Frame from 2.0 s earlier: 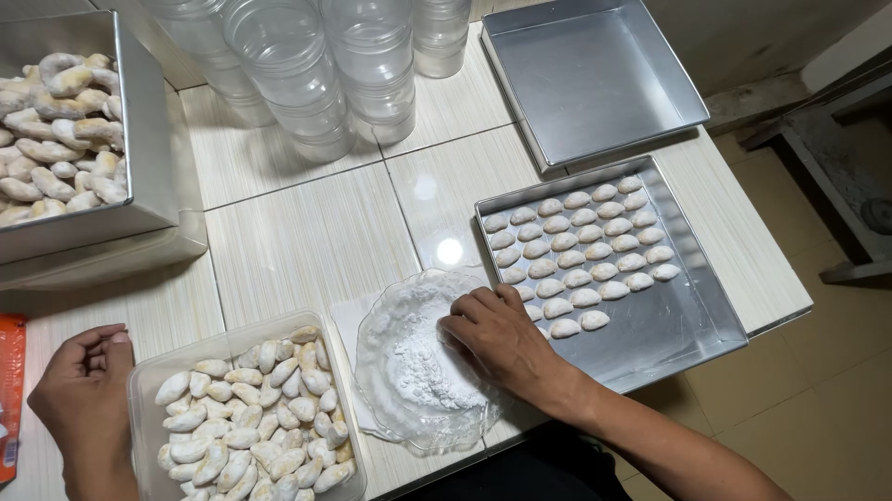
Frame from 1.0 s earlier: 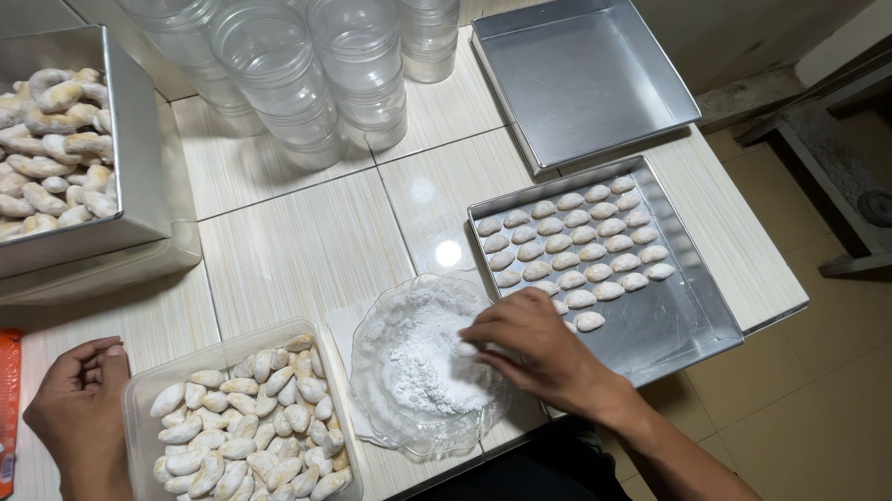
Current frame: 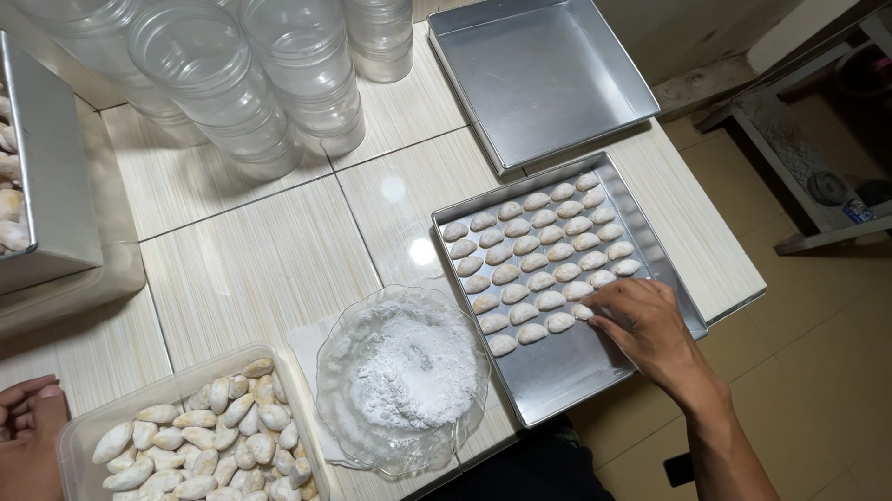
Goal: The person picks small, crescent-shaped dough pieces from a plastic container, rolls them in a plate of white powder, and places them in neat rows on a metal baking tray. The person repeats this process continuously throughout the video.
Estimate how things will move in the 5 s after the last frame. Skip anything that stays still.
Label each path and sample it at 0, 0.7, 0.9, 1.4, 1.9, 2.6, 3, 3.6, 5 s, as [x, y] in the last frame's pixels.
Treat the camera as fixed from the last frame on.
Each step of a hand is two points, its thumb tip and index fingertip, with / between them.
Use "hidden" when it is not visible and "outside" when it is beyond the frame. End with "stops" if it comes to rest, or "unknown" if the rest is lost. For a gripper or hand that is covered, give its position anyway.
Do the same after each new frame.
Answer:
left hand: [49, 393]/[49, 380] [53, 392]/[51, 382] [50, 393]/[51, 381] [47, 392]/[54, 382] [50, 391]/[54, 378] [45, 390]/[49, 377] [48, 386]/[54, 379] [47, 395]/[53, 381] [24, 402]/[58, 386]
right hand: [591, 323]/[587, 306] [592, 321]/[587, 304] [590, 298]/[587, 284] [514, 233]/[502, 222] [489, 221]/[489, 219] [495, 216]/[497, 212] [516, 229]/[499, 229] [502, 250]/[496, 241] [280, 430]/[268, 435]

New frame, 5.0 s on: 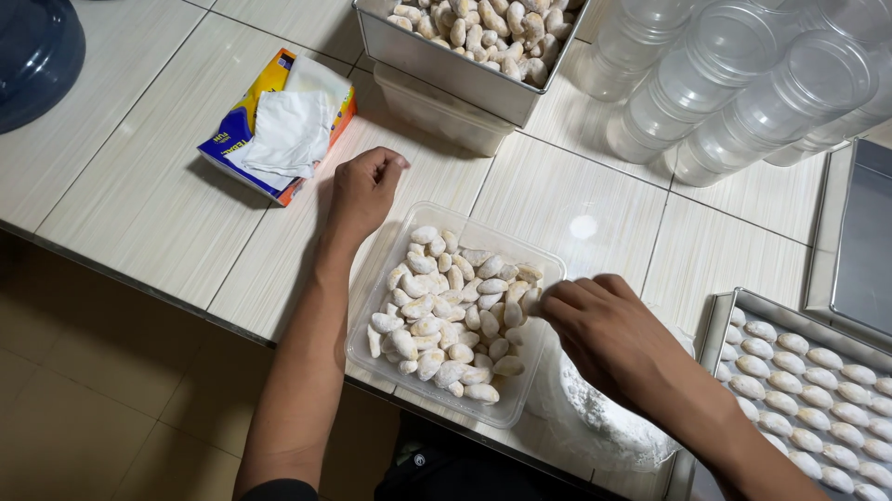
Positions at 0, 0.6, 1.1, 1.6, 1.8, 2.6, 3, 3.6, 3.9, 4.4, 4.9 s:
small crescent dough piece: hidden hidden hidden [523, 299] [586, 316] [614, 352] [626, 368] [619, 389] [624, 396] [626, 392] [624, 386]
left hand: [393, 163]/[407, 170] [381, 147]/[392, 142] [385, 146]/[394, 175] [386, 147]/[397, 171] [395, 150]/[399, 172] [401, 162]/[402, 174] stops
right hand: [553, 326]/[532, 321] [490, 298]/[494, 302] [490, 293]/[494, 292] [511, 308]/[508, 301] [576, 328]/[569, 321] [644, 401]/[649, 401] [639, 383]/[638, 379] [630, 412]/[630, 403] [636, 417]/[626, 409] [640, 408]/[635, 403] [638, 406]/[632, 396]

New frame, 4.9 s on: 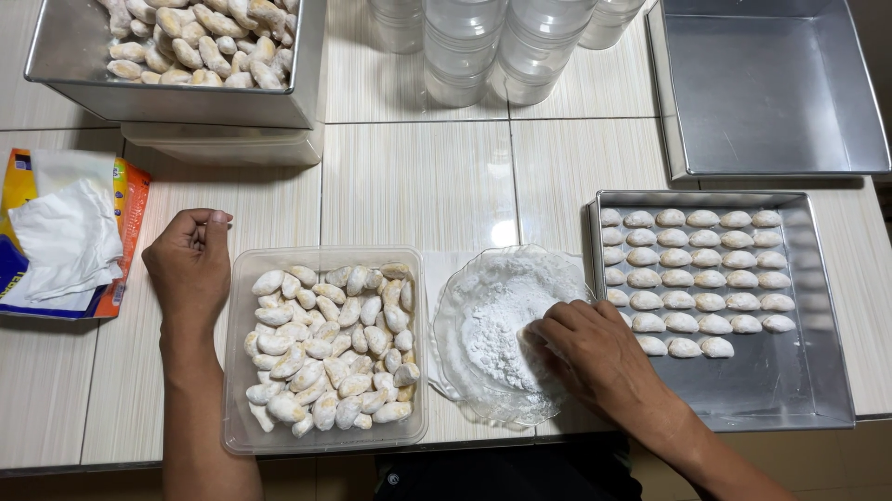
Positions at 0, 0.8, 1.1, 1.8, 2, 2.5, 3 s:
small crescent dough piece: [528, 335] [528, 335] [529, 328] [531, 313] stops
right hand: [546, 349]/[538, 341] [556, 353]/[540, 345] [559, 349]/[539, 340] [552, 319]/[533, 311] [564, 324]/[536, 318] [555, 325]/[535, 316] [544, 322]/[528, 296]

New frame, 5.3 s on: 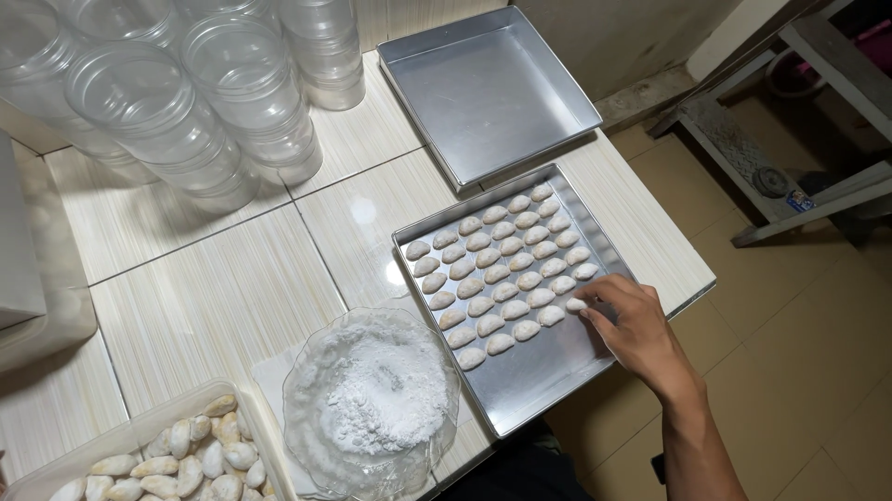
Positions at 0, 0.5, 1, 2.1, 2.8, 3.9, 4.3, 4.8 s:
right hand: [583, 313]/[572, 296] [579, 312]/[567, 298] [579, 312]/[567, 300] [490, 352]/[476, 328] [466, 322]/[451, 295] [427, 282]/[418, 268] [427, 272]/[413, 251] [389, 386]/[385, 374]

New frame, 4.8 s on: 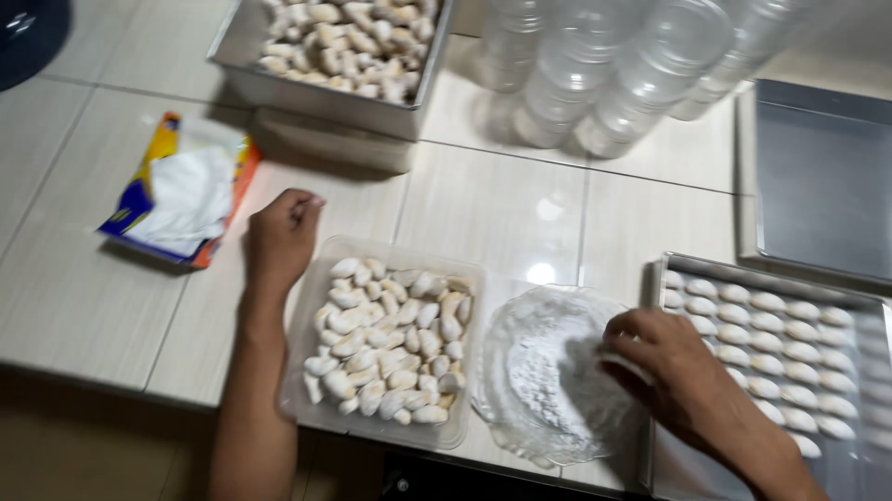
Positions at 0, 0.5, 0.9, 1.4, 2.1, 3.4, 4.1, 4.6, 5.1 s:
small crescent dough piece: hidden hidden hidden hidden hidden [575, 370] [577, 373] [569, 373] [574, 393]
right hand: [600, 369]/[598, 356] [536, 377]/[535, 365] [482, 342]/[470, 331] [426, 302]/[430, 305] [422, 297]/[423, 295] [590, 383]/[569, 374] [593, 386]/[576, 378] [594, 397]/[568, 370] [605, 410]/[577, 401]

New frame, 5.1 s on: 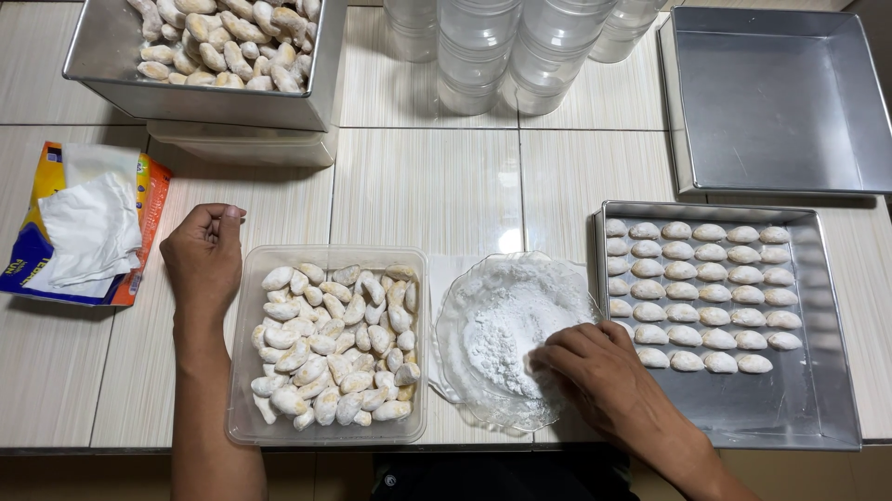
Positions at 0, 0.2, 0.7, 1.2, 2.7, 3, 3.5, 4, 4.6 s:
small crescent dough piece: [531, 360] [532, 358] [530, 362] [534, 368] [545, 347] [543, 335] hidden hidden hidden
right hand: [563, 371]/[534, 368] [564, 374]/[530, 356] [550, 377]/[537, 369] [560, 379]/[535, 369] [540, 349]/[558, 349] [564, 352]/[552, 349] [563, 342]/[548, 340] [551, 337]/[558, 345] [554, 335]/[530, 322]

